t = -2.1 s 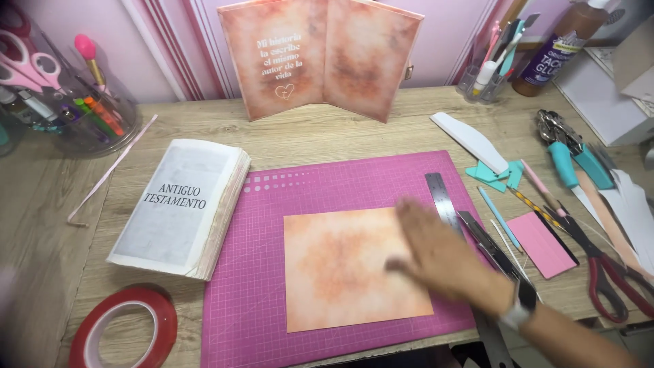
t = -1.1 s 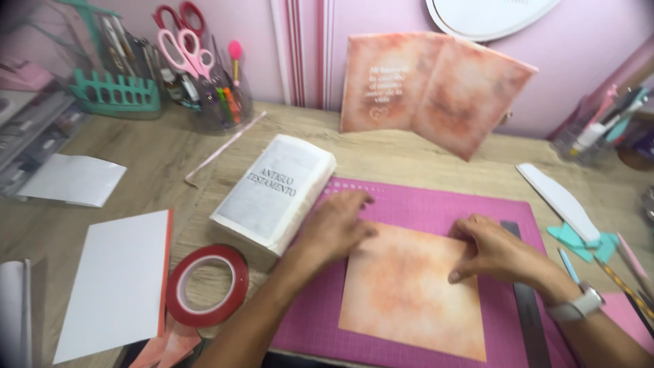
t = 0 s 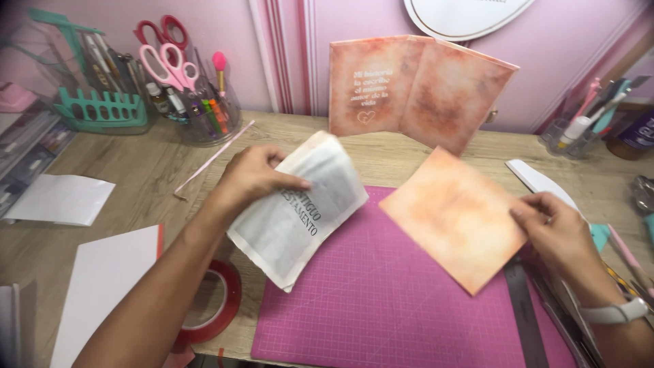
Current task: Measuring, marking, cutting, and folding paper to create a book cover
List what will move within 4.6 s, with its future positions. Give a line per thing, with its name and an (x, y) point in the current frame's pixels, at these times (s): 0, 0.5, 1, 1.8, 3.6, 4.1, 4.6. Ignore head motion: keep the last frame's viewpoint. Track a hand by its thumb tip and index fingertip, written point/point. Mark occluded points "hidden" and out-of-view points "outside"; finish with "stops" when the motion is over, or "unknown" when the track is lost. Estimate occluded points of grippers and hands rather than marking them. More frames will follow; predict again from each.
peach mottled paper sheet: (457, 218) (460, 208) (460, 208) (460, 208) hidden (381, 279) (379, 256)
thick white coverless book: (299, 210) (408, 216) (421, 297) (384, 291) (390, 277) (378, 241) (379, 240)
left hand: (309, 189)/(291, 174) (415, 266)/(423, 252) (311, 302)/(326, 258) (339, 273)/(333, 246) (306, 212)/(320, 200) (335, 265)/(324, 228) (335, 246)/(326, 220)
right hand: (516, 211)/(516, 209) (521, 217)/(426, 209) (516, 242)/(429, 227) (421, 257)/(412, 236) unknown

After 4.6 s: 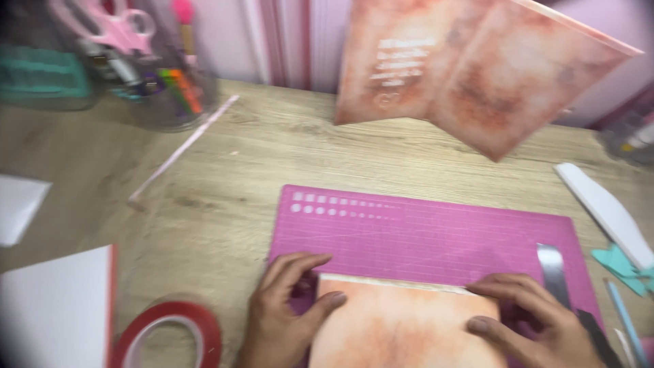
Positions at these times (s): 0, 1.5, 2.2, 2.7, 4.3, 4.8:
peach mottled paper sheet: (407, 332) (405, 312) (411, 327) (409, 331) (382, 333) (415, 318)
thick white coverless book: (399, 283) (405, 285) (413, 279) (392, 279) (366, 312) (409, 296)
left hand: (343, 298)/(331, 261) (345, 288)/(326, 275) (327, 335)/(316, 309) (322, 342)/(320, 319) (345, 288)/(347, 278) (328, 337)/(330, 321)
right hand: (471, 327)/(472, 293) (481, 313)/(482, 289) (500, 321)/(509, 280) outside/(503, 337) unknown

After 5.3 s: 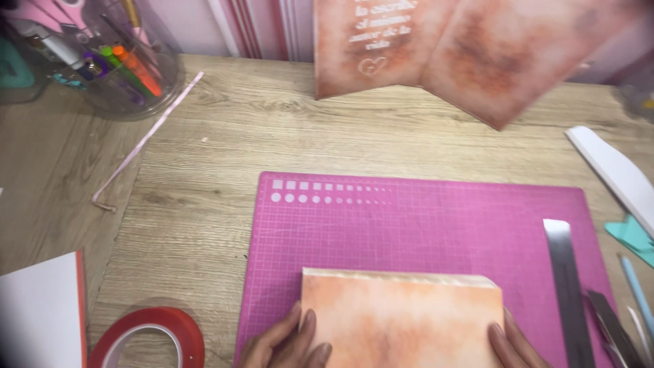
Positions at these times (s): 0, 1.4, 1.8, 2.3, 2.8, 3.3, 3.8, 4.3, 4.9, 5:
peach mottled paper sheet: (401, 332) outside outside outside outside (389, 340) (584, 332) (588, 343) stops
thick white coverless book: (401, 277) hidden hidden hidden outside outside outside outside (388, 365) outside
left hand: (313, 346)/(299, 314) (414, 305)/(416, 302) (415, 303)/(416, 297) (415, 292)/(418, 271) (429, 321)/(421, 282) (365, 226)/(382, 226) (413, 316)/(403, 288) (417, 323)/(404, 290) (413, 321)/(406, 279) (412, 311)/(405, 281)

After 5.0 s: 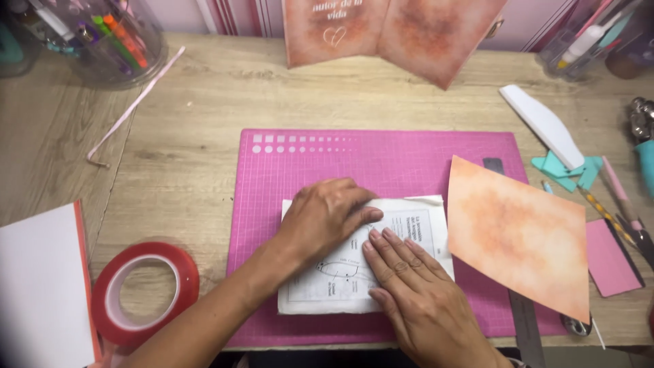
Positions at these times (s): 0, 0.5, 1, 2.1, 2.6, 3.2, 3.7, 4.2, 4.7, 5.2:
peach mottled paper sheet: (517, 233) (517, 233) (517, 233) (383, 291) (367, 272) (364, 253) (369, 251) (374, 264) (370, 277) (370, 259)
thick white coverless book: (360, 256) (363, 252) (362, 248) (388, 210) (276, 277) hidden hidden hidden (375, 205) (369, 181)
left hand: (379, 215)/(374, 197) (359, 196)/(361, 203) (369, 203)/(367, 191) (366, 206)/(365, 202) (363, 202)/(364, 201) (355, 215)/(362, 203) (356, 216)/(363, 203) (356, 224)/(370, 207) (326, 223)/(325, 201) (327, 213)/(323, 205)
right hand: (373, 289)/(364, 245) (371, 271)/(372, 215) (367, 256)/(383, 198) (384, 356)/(361, 313) (375, 294)/(339, 259) (336, 274)/(329, 245) (344, 274)/(335, 247) (397, 214)/(374, 206) (419, 229)/(416, 193) (418, 216)/(411, 201)

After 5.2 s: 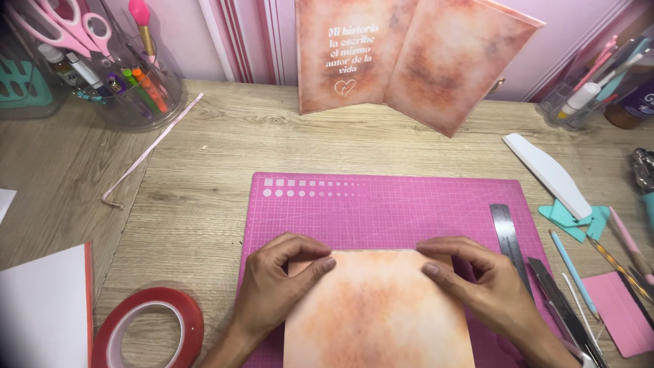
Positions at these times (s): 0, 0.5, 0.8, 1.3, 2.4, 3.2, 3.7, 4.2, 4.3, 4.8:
peach mottled paper sheet: (376, 312) (376, 310) (378, 317) (377, 325) (369, 334) (368, 324) (548, 258) (534, 281) stops
thick white coverless book: (373, 250) (373, 250) (373, 250) (373, 250) (373, 250) (373, 250) (373, 250) (375, 347) (373, 344) (375, 335)
left hand: (333, 264)/(328, 255) (336, 269)/(333, 249) (380, 288)/(385, 258) (377, 283)/(383, 261) (378, 276)/(378, 262) (375, 251)/(375, 248) (364, 264)/(362, 236) (375, 278)/(358, 244) (374, 279)/(359, 243) (380, 247)/(376, 248)
right hand: (425, 268)/(417, 251) (425, 268)/(417, 251) (423, 269)/(415, 252) outside/(361, 357) outside/(361, 355) outside/(358, 348) (584, 333)/(544, 274) outside/(385, 361) outside/(378, 348) (375, 367)/(373, 329)

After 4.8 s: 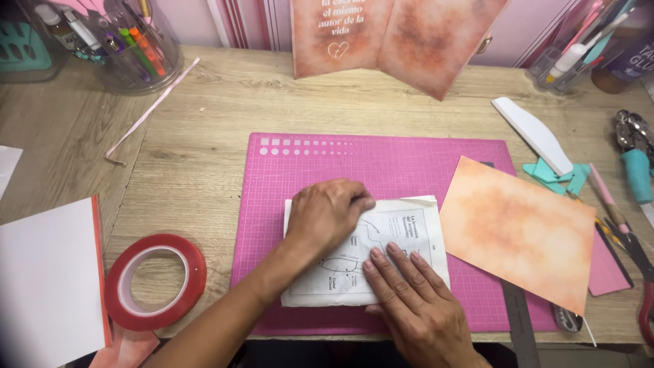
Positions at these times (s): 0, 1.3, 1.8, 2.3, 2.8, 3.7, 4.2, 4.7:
peach mottled paper sheet: (516, 230) (516, 230) (516, 230) (516, 230) (516, 230) (530, 242) (412, 298) (373, 268)
thick white coverless book: (364, 252) (365, 255) (368, 255) (367, 255) (366, 253) (363, 256) (355, 236) (287, 264)
left hand: (373, 201)/(369, 202) (371, 184)/(368, 184) (383, 208)/(366, 203) (375, 210)/(371, 201) (378, 205)/(369, 207) (378, 207)/(367, 207) (377, 209)/(366, 207) (371, 207)/(365, 208)
right hand: (367, 300)/(365, 265) (375, 210)/(382, 205) (385, 200)/(389, 206) (387, 197)/(385, 202) (466, 251)/(460, 197) (589, 243)/(633, 209) (488, 291)/(483, 254) (378, 303)/(355, 270)

